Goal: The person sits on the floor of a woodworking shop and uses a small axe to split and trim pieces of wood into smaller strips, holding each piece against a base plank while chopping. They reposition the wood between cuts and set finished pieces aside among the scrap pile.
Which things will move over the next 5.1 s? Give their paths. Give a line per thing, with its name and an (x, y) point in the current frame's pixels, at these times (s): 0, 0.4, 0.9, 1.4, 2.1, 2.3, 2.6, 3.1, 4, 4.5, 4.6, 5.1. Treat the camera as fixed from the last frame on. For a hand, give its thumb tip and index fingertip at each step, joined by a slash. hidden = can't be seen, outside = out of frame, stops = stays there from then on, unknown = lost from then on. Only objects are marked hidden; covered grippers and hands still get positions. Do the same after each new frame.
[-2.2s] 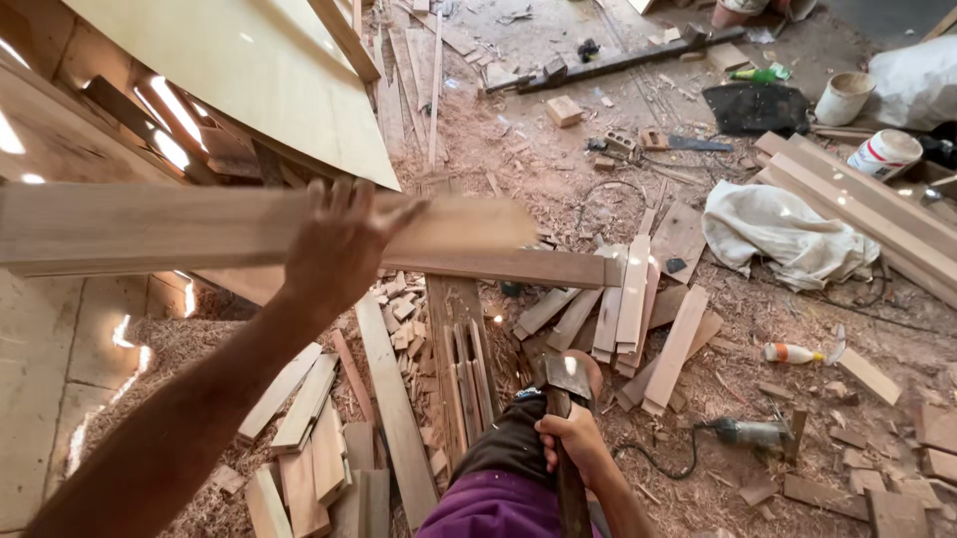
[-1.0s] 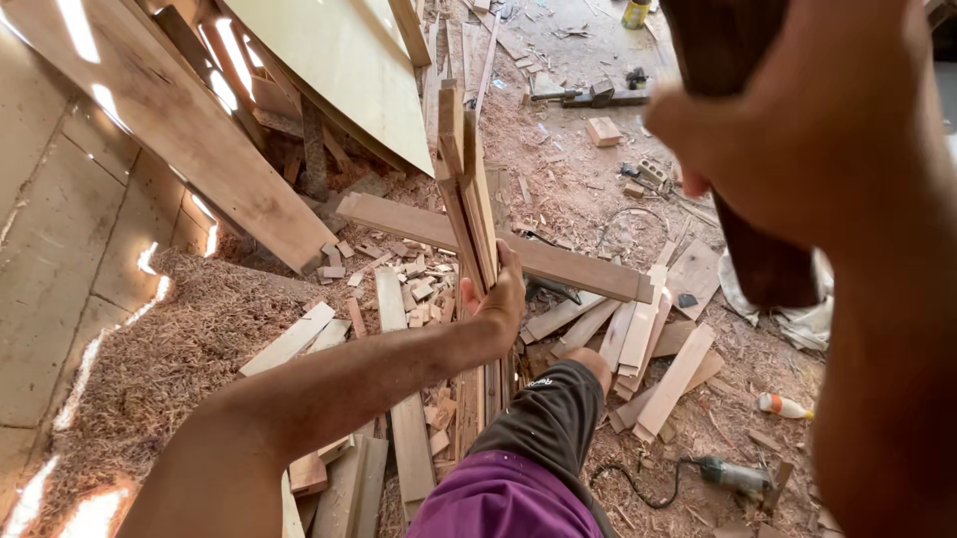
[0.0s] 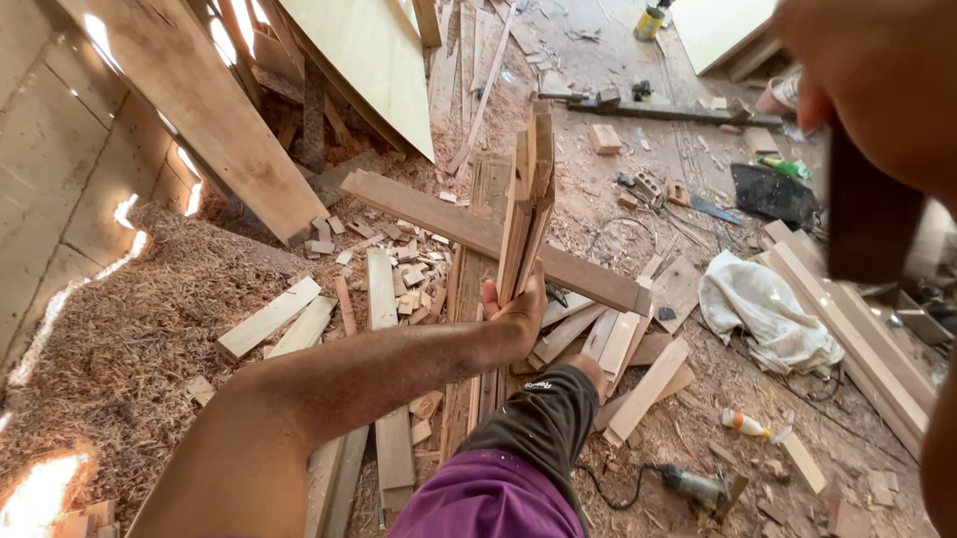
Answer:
small axe with dark wooden handle: (882, 164) (892, 173) (720, 148) (580, 127) (601, 190) (562, 232) (532, 274) (535, 257) (577, 299) (569, 354) (568, 376) (559, 350)
grooved wooden plank with tenon ends: (525, 217) (531, 222) (499, 252) (495, 233) (493, 224) (491, 216) (509, 204) (501, 206) (507, 184) (507, 181) (497, 185) (448, 220)
left hand: (489, 287)/(525, 282) (494, 289)/(531, 288) (539, 351)/(515, 361) (509, 240)/(505, 228) (504, 244)/(496, 227) (508, 238)/(503, 229) (518, 223)/(500, 190) (522, 225)/(519, 198) (534, 224)/(474, 144) (532, 217)/(466, 140) (525, 218)/(460, 149) (482, 225)/(439, 179)
right hand: (711, 102)/outside (715, 124)/(753, 18) (691, 196)/(728, 125) (602, 154)/(618, 148) (596, 240)/(603, 213) (554, 261)/(560, 242) (545, 299)/(545, 293) (528, 278)/(533, 280) (520, 235)/(523, 234) (516, 297)/(520, 295) (519, 325)/(522, 324) (533, 342)/(543, 340)

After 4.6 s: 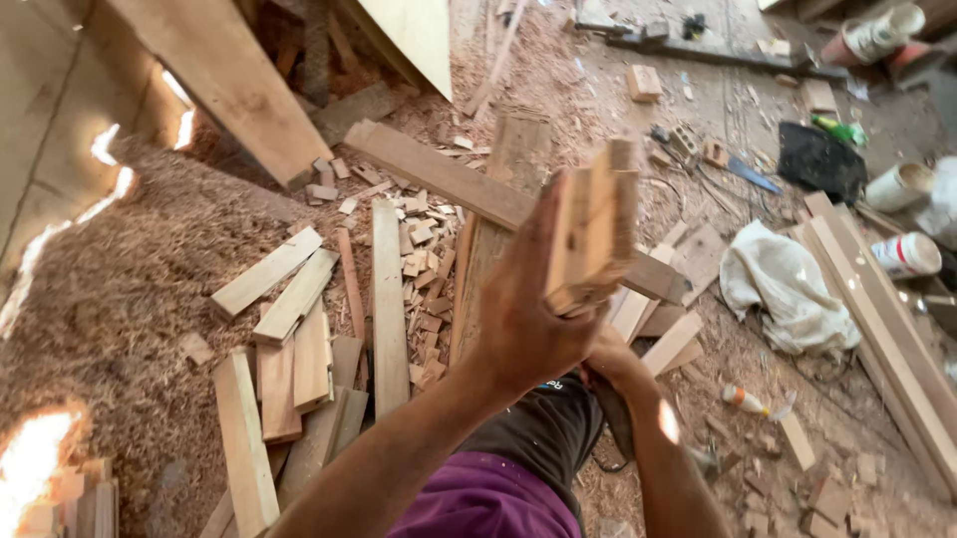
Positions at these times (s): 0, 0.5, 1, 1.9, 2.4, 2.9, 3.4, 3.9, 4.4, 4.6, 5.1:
small axe with dark wooden handle: (610, 407) (601, 374) (593, 372) (605, 360) (597, 349) (593, 344) (584, 345) (586, 344) (601, 351) (619, 366) (657, 395)
grooved wooden plank with tenon ends: (589, 242) (520, 263) (555, 149) (408, 361) (423, 399) stops
chisel with wooden handle: hidden hidden hidden hidden (375, 321) (375, 321) (375, 321) (386, 353) (546, 244) (574, 257) (580, 268)
left hand: (614, 276)/(547, 194) (549, 267)/(501, 208) (567, 73)/(559, 80) (440, 305)/(396, 277) (422, 345)/(400, 329) (382, 412)/(381, 414) (387, 387)/(400, 397) (380, 392)/(370, 411) (530, 286)/(500, 271) (537, 286)/(511, 290) (537, 293)/(511, 301)
right hand: (558, 344)/(561, 340) (574, 364)/(583, 360) (568, 367)/(579, 374) (579, 357)/(592, 363) (572, 348)/(584, 355) (568, 341)/(581, 345) (561, 344)/(574, 353) (562, 342)/(576, 350) (574, 349)/(586, 349) (592, 364)/(600, 365) (635, 406)/(637, 394)

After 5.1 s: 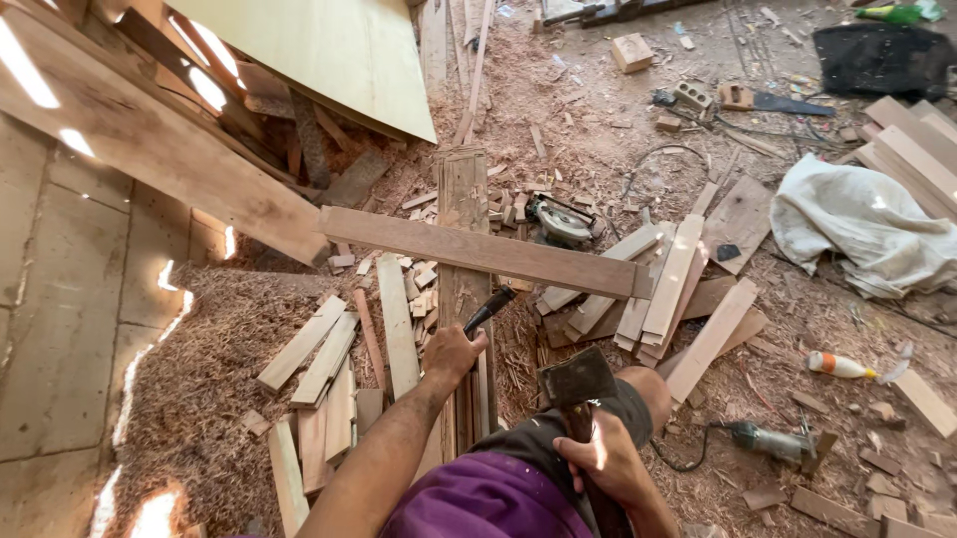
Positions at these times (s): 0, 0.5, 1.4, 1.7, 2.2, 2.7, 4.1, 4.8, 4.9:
small axe with dark wooden handle: (583, 426) (558, 423) (540, 400) (543, 403) (487, 233) (468, 215) (469, 178) (535, 349) (549, 395)
chisel with wooden handle: (481, 314) (412, 294) (344, 259) (346, 264) (394, 271) (403, 250) (408, 254) (417, 257) (408, 260)
left hand: (484, 334)/(464, 347) (439, 309)/(439, 311) (433, 266)/(427, 285) (427, 267)/(424, 286) (473, 270)/(470, 289) (471, 255)/(469, 266) (475, 264)/(469, 271) (471, 254)/(469, 259) (466, 256)/(463, 262)
right hand: (557, 443)/(565, 428) (528, 425)/(540, 422) (515, 403)/(528, 406) (516, 404)/(533, 401) (460, 251)/(480, 229) (468, 241)/(474, 226) (473, 209)/(480, 196) (517, 366)/(519, 366) (527, 410)/(535, 411)

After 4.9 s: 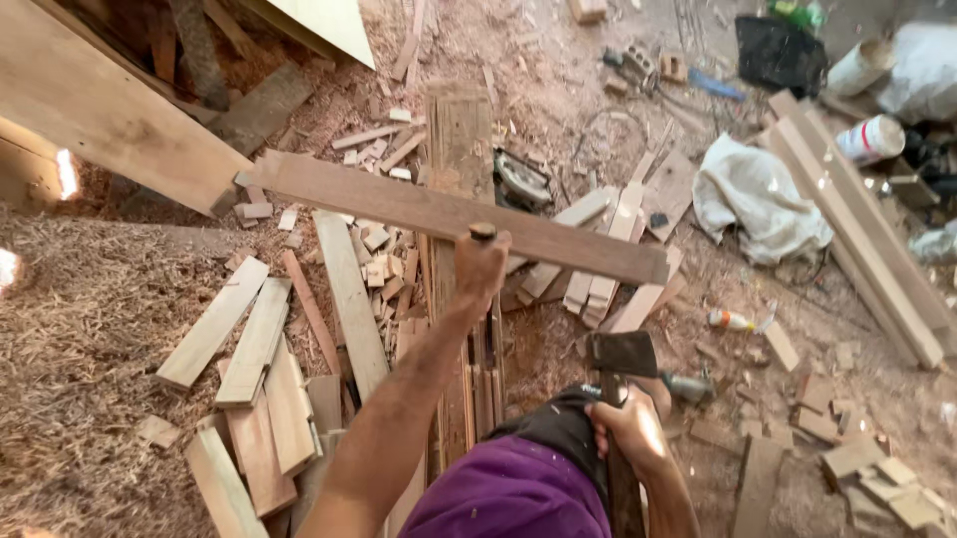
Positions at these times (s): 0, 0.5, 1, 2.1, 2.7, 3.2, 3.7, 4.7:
small axe with dark wooden handle: (616, 393) (623, 446) (740, 410) (630, 428) (547, 412) (609, 458) (615, 445) (544, 272)
chisel with wooden handle: (481, 241) (465, 307) (507, 357) (498, 423) (502, 452) (505, 476) (499, 311) hidden
left hand: (507, 228)/(507, 236) (499, 285)/(495, 313) (537, 331)/(530, 360) (540, 390)/(530, 400) (526, 325)/(535, 341) (536, 455)/(514, 469) (528, 297)/(516, 323) (536, 251)/(537, 265)
right hand: (590, 410)/(600, 412) (591, 452)/(602, 444) (657, 417)/(670, 422) (603, 446)/(616, 421) (552, 436)/(570, 414) (588, 480)/(597, 470) (584, 457)/(594, 454) (553, 301)/(564, 263)

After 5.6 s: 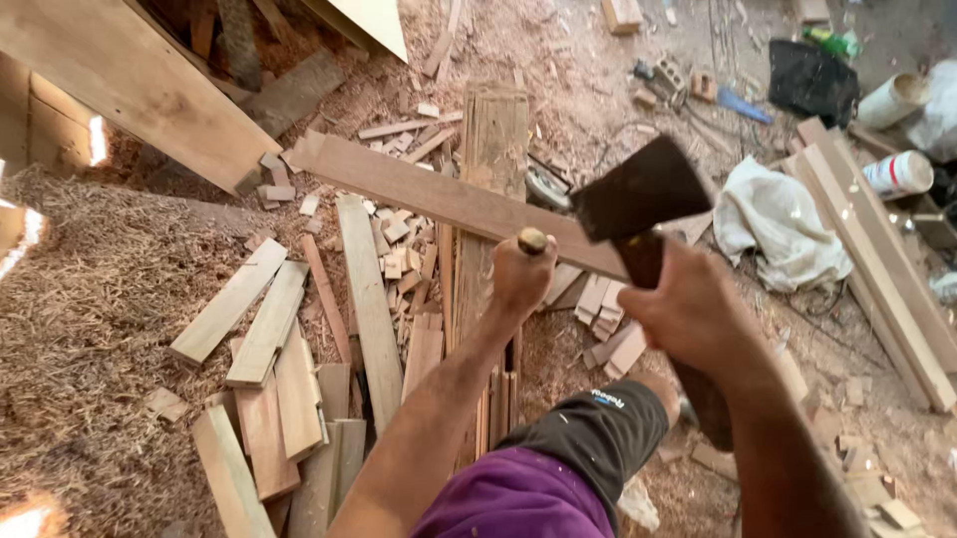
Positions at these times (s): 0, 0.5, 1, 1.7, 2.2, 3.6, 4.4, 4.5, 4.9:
small axe with dark wooden handle: (643, 254) (567, 233) (556, 208) (537, 223) (648, 361) (560, 235) (600, 177) (545, 219) (550, 222)
chisel with wooden handle: (531, 248) (517, 244) (517, 237) (509, 247) (515, 259) (527, 255) (521, 236) stops
left hand: (546, 221)/(545, 241) (546, 252)/(549, 257) (538, 226)/(533, 247) (536, 236)/(532, 251) (539, 252)/(539, 265) (553, 241)/(551, 260) (542, 228)/(544, 241) (543, 226)/(546, 240) (550, 233)/(550, 240)
right hand: (622, 295)/(637, 259) (579, 273)/(575, 247) (571, 237)/(578, 228) (557, 233)/(563, 223) (624, 389)/(633, 393) (578, 254)/(581, 229) (581, 236)/(590, 215) (561, 261)/(560, 243) (569, 240)/(576, 227)

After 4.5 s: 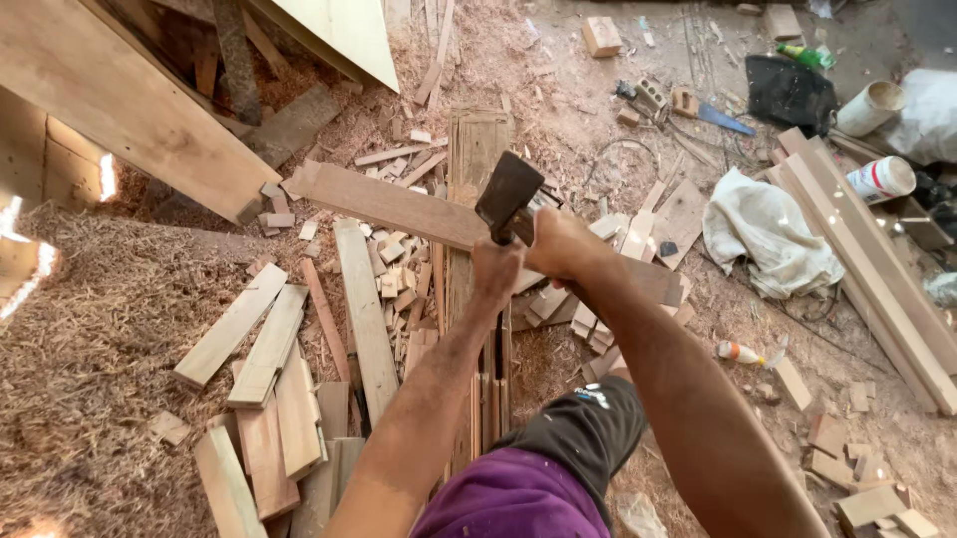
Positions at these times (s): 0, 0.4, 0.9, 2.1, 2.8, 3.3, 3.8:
small axe with dark wooden handle: (520, 221) (526, 224) (601, 233) (600, 222) (516, 219) (596, 140) (573, 140)
right hand: (537, 260)/(537, 243) (544, 240)/(551, 228) (588, 264)/(601, 253) (589, 249)/(599, 246) (542, 241)/(540, 238) (578, 187)/(593, 175) (548, 206)/(559, 192)

